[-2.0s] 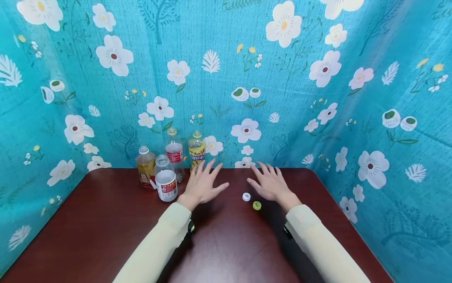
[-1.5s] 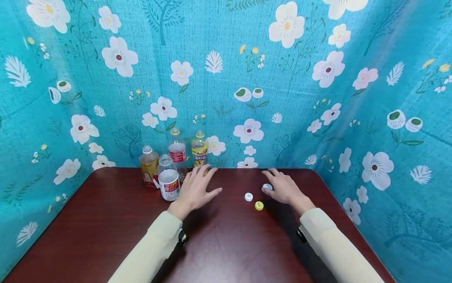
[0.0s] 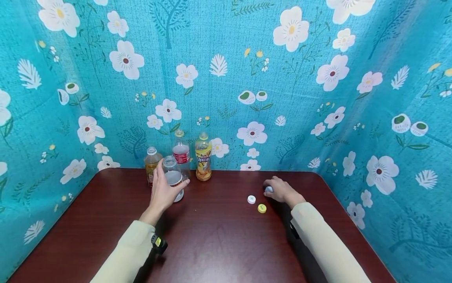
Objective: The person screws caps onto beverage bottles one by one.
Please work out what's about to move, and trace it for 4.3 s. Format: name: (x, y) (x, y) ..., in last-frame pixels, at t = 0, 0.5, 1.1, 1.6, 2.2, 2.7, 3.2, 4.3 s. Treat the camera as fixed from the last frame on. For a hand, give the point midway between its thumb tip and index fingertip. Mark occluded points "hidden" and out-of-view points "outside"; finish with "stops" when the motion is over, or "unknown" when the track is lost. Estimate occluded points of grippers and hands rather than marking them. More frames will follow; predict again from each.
clear wide bottle with white and red label: (173, 180) (173, 180) (175, 180) (177, 181) (183, 182) (189, 186) (195, 191) (203, 195)
large white bottle cap: (269, 189) (269, 189) (268, 186) (267, 185) (260, 180) (252, 181) (243, 180) (219, 178)
left hand: (178, 169) (177, 168) (180, 168) (183, 170) (191, 175) (200, 181) (207, 186) (216, 189)
right hand: (268, 190) (268, 191) (268, 187) (267, 186) (261, 182) (253, 183) (243, 183) (220, 180)

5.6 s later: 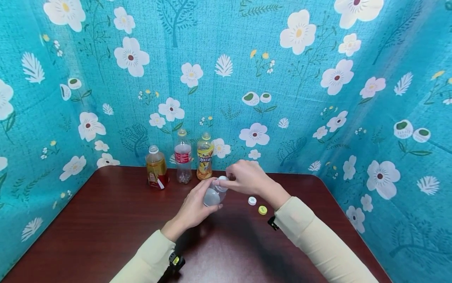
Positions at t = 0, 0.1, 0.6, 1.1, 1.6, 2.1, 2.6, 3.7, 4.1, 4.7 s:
large white bottle cap: (222, 183) (222, 184) (222, 183) (223, 184) (224, 184) (224, 183) (224, 184) (222, 182) (220, 181) (212, 180)

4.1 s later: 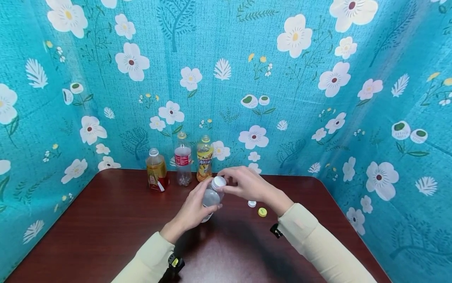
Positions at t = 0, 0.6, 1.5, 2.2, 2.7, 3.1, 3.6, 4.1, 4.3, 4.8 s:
clear wide bottle with white and red label: (210, 201) (204, 201) (158, 196) (134, 194) (132, 191) stops
large white bottle cap: (219, 182) (211, 182) (156, 175) (127, 172) (125, 169) stops
left hand: (222, 192) (215, 190) (163, 184) (135, 180) (132, 177) (150, 171) (181, 167) (171, 160) (167, 161) (160, 164)
right hand: (220, 186) (226, 186) (253, 195) (257, 198) (257, 199) (255, 199) (254, 200) (251, 200) (250, 198) (252, 202)

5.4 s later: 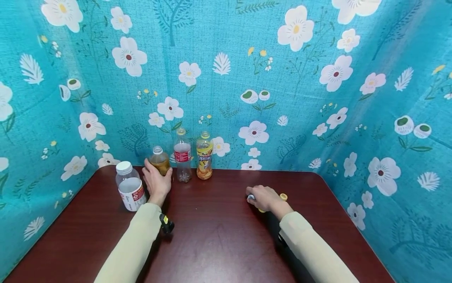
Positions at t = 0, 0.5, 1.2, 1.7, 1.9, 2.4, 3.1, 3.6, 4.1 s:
tea bottle with amber and dark red label: (160, 166) (162, 167) (178, 175) (189, 179) (192, 181) (202, 186) (208, 191) (210, 193) (214, 196)
small white bottle cap: (251, 197) (251, 194) (250, 188) (249, 181) (247, 180) (246, 176) (239, 179) (236, 181) (234, 185)
left hand: (160, 163) (166, 164) (182, 173) (194, 177) (197, 180) (206, 185) (212, 190) (215, 194) (219, 197)
right hand: (252, 200) (251, 197) (250, 191) (248, 182) (247, 180) (245, 177) (240, 181) (237, 183) (235, 187)

